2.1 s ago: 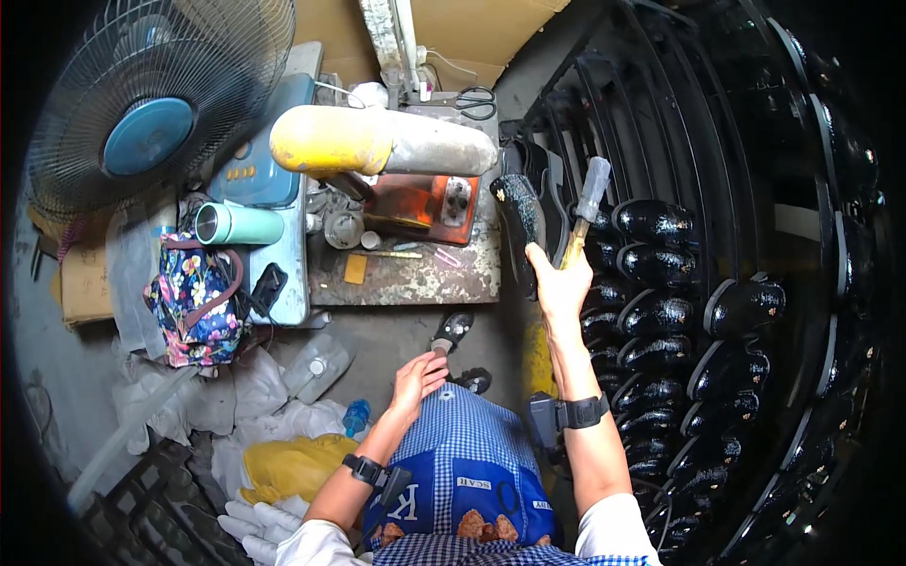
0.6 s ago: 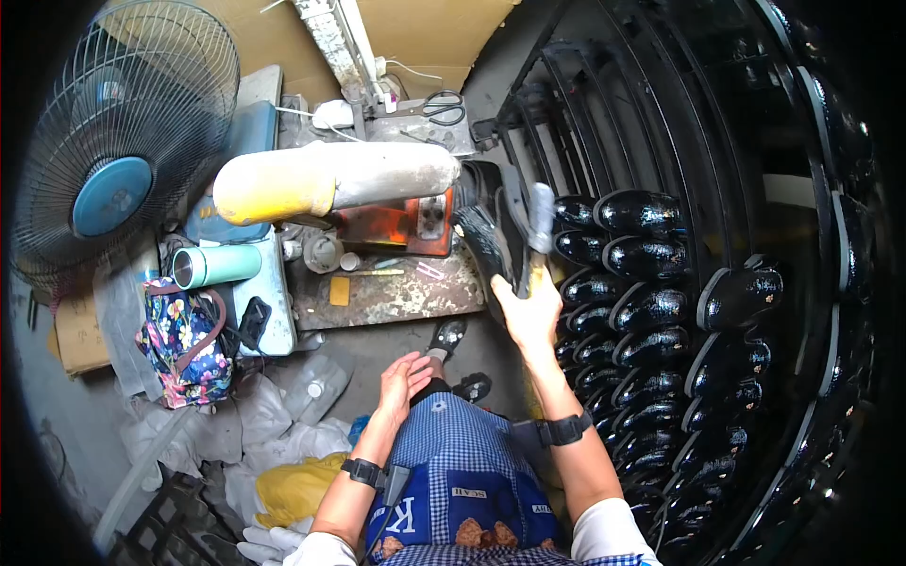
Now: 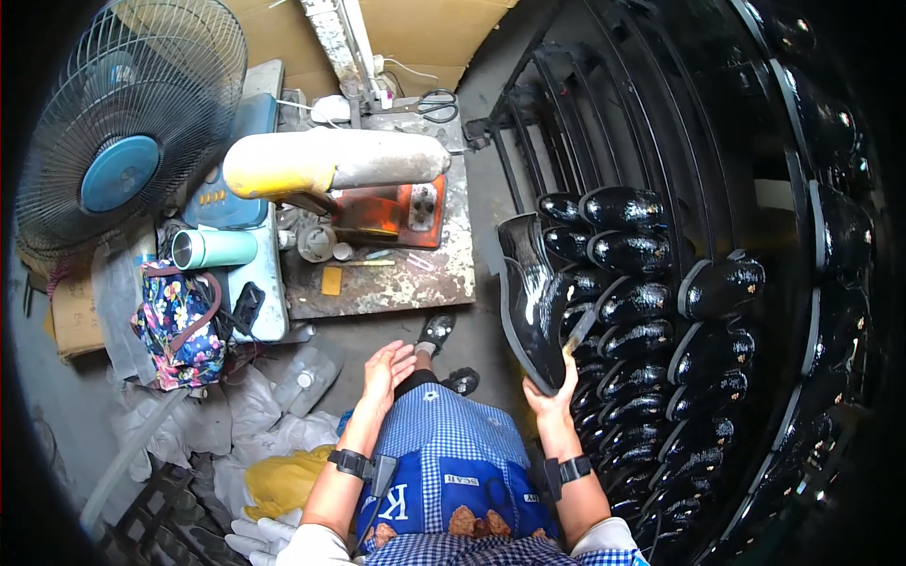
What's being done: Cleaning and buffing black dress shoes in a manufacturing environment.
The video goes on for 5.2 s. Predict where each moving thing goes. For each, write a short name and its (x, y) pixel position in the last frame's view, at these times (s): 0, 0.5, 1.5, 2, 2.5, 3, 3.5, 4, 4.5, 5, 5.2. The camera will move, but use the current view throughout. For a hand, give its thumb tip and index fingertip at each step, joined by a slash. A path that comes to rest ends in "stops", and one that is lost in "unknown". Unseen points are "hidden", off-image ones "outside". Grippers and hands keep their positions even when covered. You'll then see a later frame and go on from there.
wooden-handled brush with gray head: (579, 331) (608, 373) (596, 420) (593, 433) (614, 420) (601, 419) (592, 365) (541, 258) (532, 220) (559, 321) (576, 394)
glossy black dress shoe: (534, 301) (544, 337) (694, 234) (706, 205) stops
glossy black dress shoe: (722, 287) (722, 287) (722, 287) (688, 331) (593, 370) (571, 389) (514, 340) (466, 240) (465, 202) (493, 277) (517, 314)
left hand: (390, 349)/(401, 343) (468, 343)/(450, 307) (699, 201)/(696, 174) (687, 309)/(705, 257) (538, 419)/(530, 396) (517, 433)/(516, 400) (484, 367)/(452, 335) (394, 367)/(397, 359) (391, 360)/(395, 353) (413, 345)/(417, 339) (483, 362)/(472, 331)
right hand: (561, 349)/(551, 345) (573, 410)/(559, 373) (565, 426)/(572, 409) (566, 435)/(567, 421) (578, 430)/(574, 415) (557, 437)/(561, 416) (538, 396)/(544, 362) (506, 274)/(499, 270) (496, 234)/(499, 228) (498, 343)/(528, 312) (513, 402)/(553, 365)

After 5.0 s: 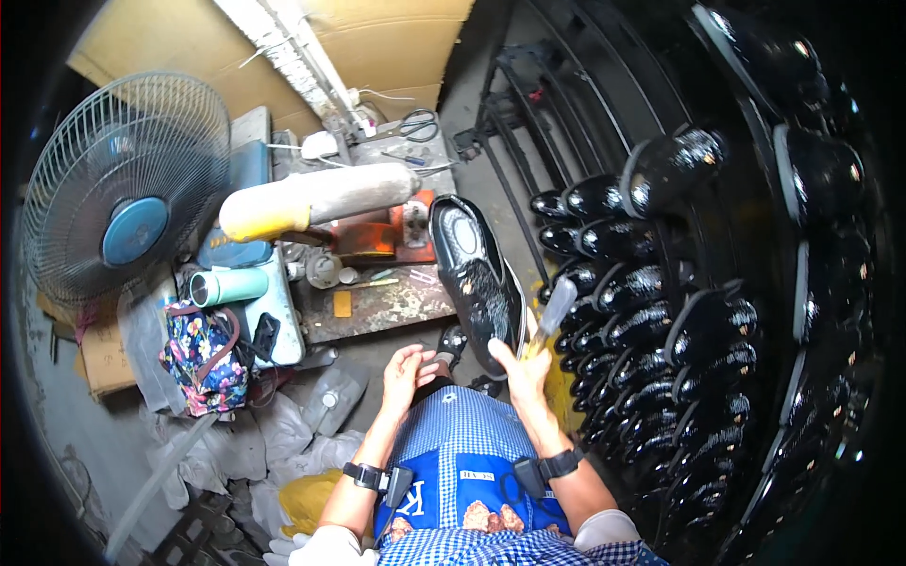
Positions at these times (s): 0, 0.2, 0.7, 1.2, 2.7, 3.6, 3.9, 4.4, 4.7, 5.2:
wooden-handled brush with gray head: (551, 317) (573, 387) (611, 444) (605, 454) (605, 424) (621, 469) (634, 490) (577, 424) (534, 470) (579, 412)
glossy black dress shoe: (477, 283) (501, 314) (666, 315) (695, 257) stops
glossy black dress shoe: (711, 325) (711, 325) (711, 325) hidden (630, 391) (707, 319) stops
glossy black dress shoe: (715, 372) (715, 372) (715, 372) (715, 372) (715, 372) (680, 418) (619, 443) (528, 417) (492, 444) (493, 439)
left hand: (417, 355)/(421, 348) (479, 364)/(468, 335) (656, 331)/(655, 279) (725, 324)/(736, 302) (613, 413)/(612, 387) (677, 413)/(684, 380) (580, 464)/(572, 439) (509, 423)/(489, 398) (472, 442)/(461, 422) (471, 431)/(461, 411)
right hand: (492, 345)/(520, 311) (509, 399)/(548, 360) (578, 446)/(577, 432) (577, 459)/(574, 445) (574, 435)/(569, 424) (593, 468)/(586, 459) (607, 481)/(612, 460) (593, 459)/(597, 438) (573, 480)/(570, 467) (595, 441)/(595, 426)

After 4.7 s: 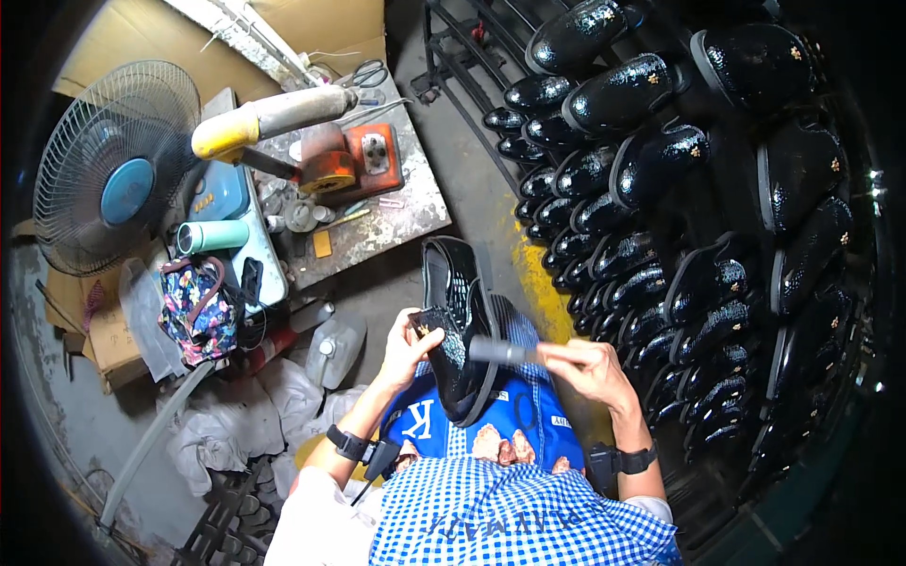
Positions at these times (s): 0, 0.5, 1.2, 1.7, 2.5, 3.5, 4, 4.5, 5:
wooden-handled brush with gray head: (510, 352) (551, 289) (516, 350) (591, 297) (517, 188) (515, 218) (604, 361) (608, 411) (606, 410)
glossy black dress shoe: (459, 325) (458, 318) (449, 327) (450, 284) (436, 160) (437, 180) (600, 287) (643, 266) (677, 249)
glossy black dress shoe: (704, 284) (704, 284) (704, 284) (704, 284) (704, 284) (704, 284) (704, 284) (704, 284) (661, 328)
left hand: (441, 331)/(430, 313) (438, 317)/(427, 301) (441, 339)/(421, 325) (447, 292)/(423, 285) (393, 288)/(397, 279) (389, 270)/(396, 265) (558, 346)/(564, 268) (695, 243)/(715, 212) (665, 339)/(666, 299)
right hand: (555, 362)/(548, 347) (574, 319)/(572, 304) (554, 366)/(549, 349) (563, 320)/(557, 328) (500, 197)/(476, 210) (499, 241)/(479, 239) (576, 367)/(570, 350) (583, 413)/(576, 399) (583, 410)/(573, 401)

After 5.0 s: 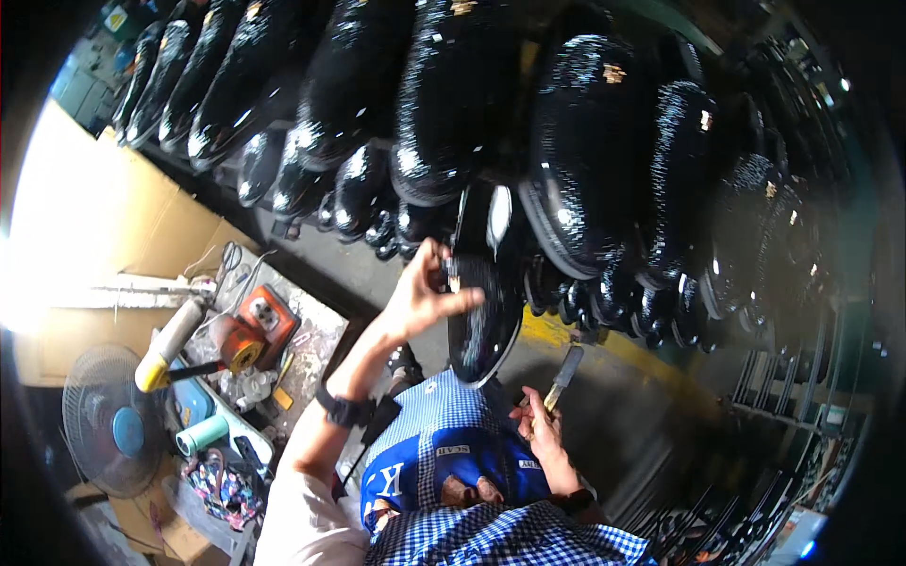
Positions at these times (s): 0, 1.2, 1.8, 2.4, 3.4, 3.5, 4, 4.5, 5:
wooden-handled brush with gray head: (562, 378) (536, 368) hidden hidden (498, 367) (510, 372) (543, 232) (615, 253) (535, 305)
glossy black dress shoe: (483, 290) (353, 360) (372, 311) (353, 306) (422, 338) (432, 332) (506, 193) (495, 188) hidden
glossy black dress shoe: (572, 240) (572, 240) (572, 240) (572, 240) (572, 240) (572, 240) (572, 240) (559, 232) (519, 328)
left hand: (480, 300)/(454, 265) (346, 370)/(337, 363) (372, 341)/(365, 335) (358, 328)/(342, 319) (373, 378)/(374, 366) (372, 382)/(375, 371) (380, 385)/(384, 380) stops
right hand: (533, 395)/(523, 393) (525, 389)/(535, 393) (531, 416)/(538, 419) (515, 353)/(518, 354) (465, 391)/(462, 364) (475, 391)/(474, 363) (497, 241)/(508, 238) (580, 250)/(584, 232) (518, 370)/(505, 348)

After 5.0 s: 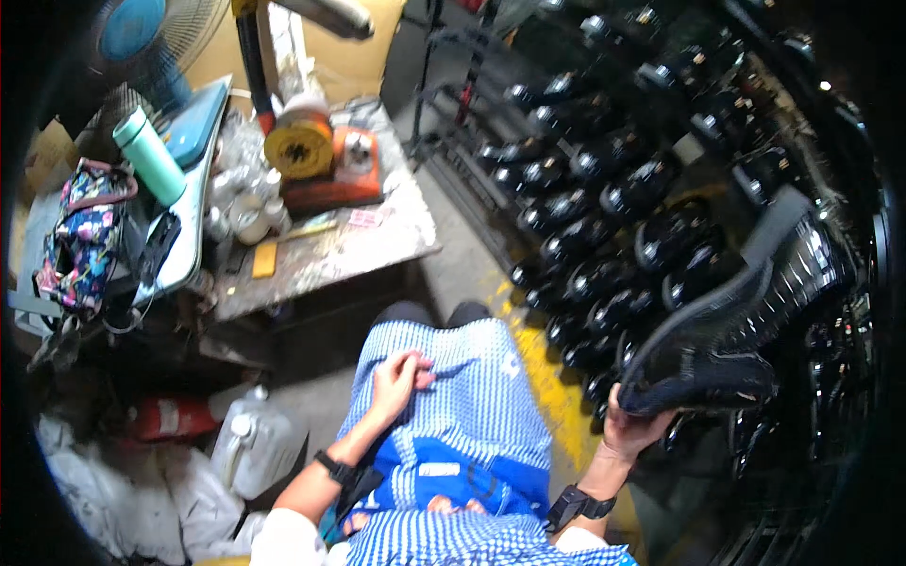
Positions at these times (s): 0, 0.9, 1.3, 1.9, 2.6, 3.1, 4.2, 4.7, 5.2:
wooden-handled brush with gray head: (742, 311) (557, 359) (557, 361) (556, 358) (554, 356) (553, 357) (623, 400) (826, 308) (823, 361)
glossy black dress shoe: (736, 318) (477, 321) (481, 324) (481, 322) (484, 324) (484, 320) (543, 292) (799, 253) (789, 226)
left hand: (414, 357)/(422, 353) (486, 362)/(458, 317) (491, 366)/(462, 319) (482, 355)/(461, 321) (465, 335)/(460, 322) (475, 336)/(463, 329) (432, 331)/(443, 333) (410, 337)/(422, 341) (407, 340)/(418, 343)
right hand: (679, 405)/(662, 375) (520, 381)/(496, 375) (515, 386)/(494, 379) (516, 384)/(494, 376) (515, 383)/(497, 378) (514, 385)/(495, 377) (556, 396)/(572, 363) (793, 283)/(799, 292) (812, 329)/(814, 334)

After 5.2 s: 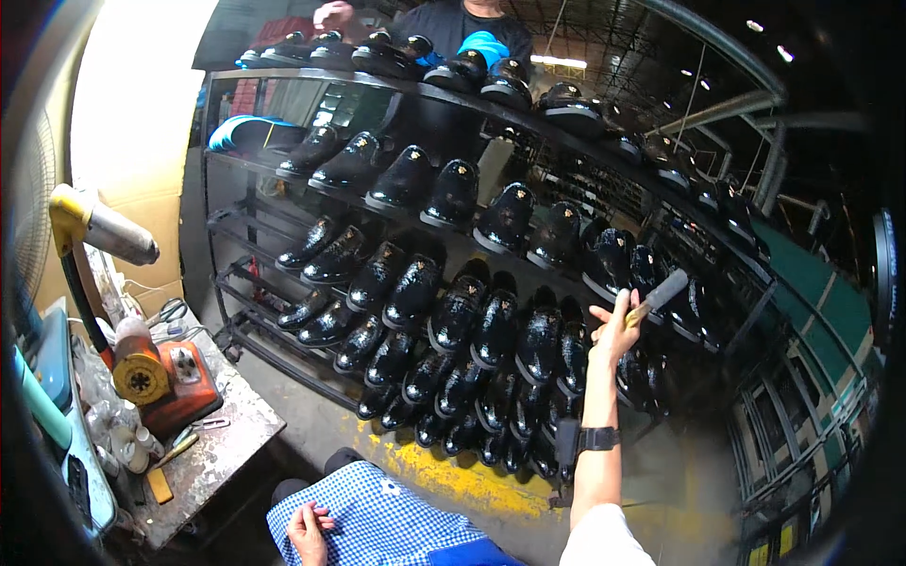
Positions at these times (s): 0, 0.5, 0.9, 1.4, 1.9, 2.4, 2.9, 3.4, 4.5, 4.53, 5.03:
wooden-handled brush with gray head: (655, 299) (656, 375) (525, 419) (452, 456) (445, 457) (443, 453) (354, 435) (251, 300) (385, 456) (408, 463) (678, 364)
glossy black dress shoe: (609, 262) (615, 286) (415, 377) (339, 447) (339, 448) (341, 446) (295, 388) (214, 303) (314, 347) (332, 347) (628, 291)
left hand: (306, 507)/(316, 505) (305, 510)/(315, 508) (302, 496)/(312, 492) (331, 467)/(322, 454) (334, 473)/(328, 468) (280, 483)/(291, 492) (261, 498)/(273, 499) (301, 521)/(276, 511) (299, 521)/(275, 505) (297, 522)/(273, 506) (283, 525)/(256, 505)
right hand: (624, 290)/(633, 289) (630, 354)/(619, 350) (490, 444)/(470, 454) (408, 487)/(396, 474) (401, 488)/(394, 470) (397, 485)/(392, 466) (340, 433)/(351, 393) (242, 326)/(254, 294) (356, 410)/(382, 368) (378, 419)/(410, 378) (636, 348)/(658, 338)

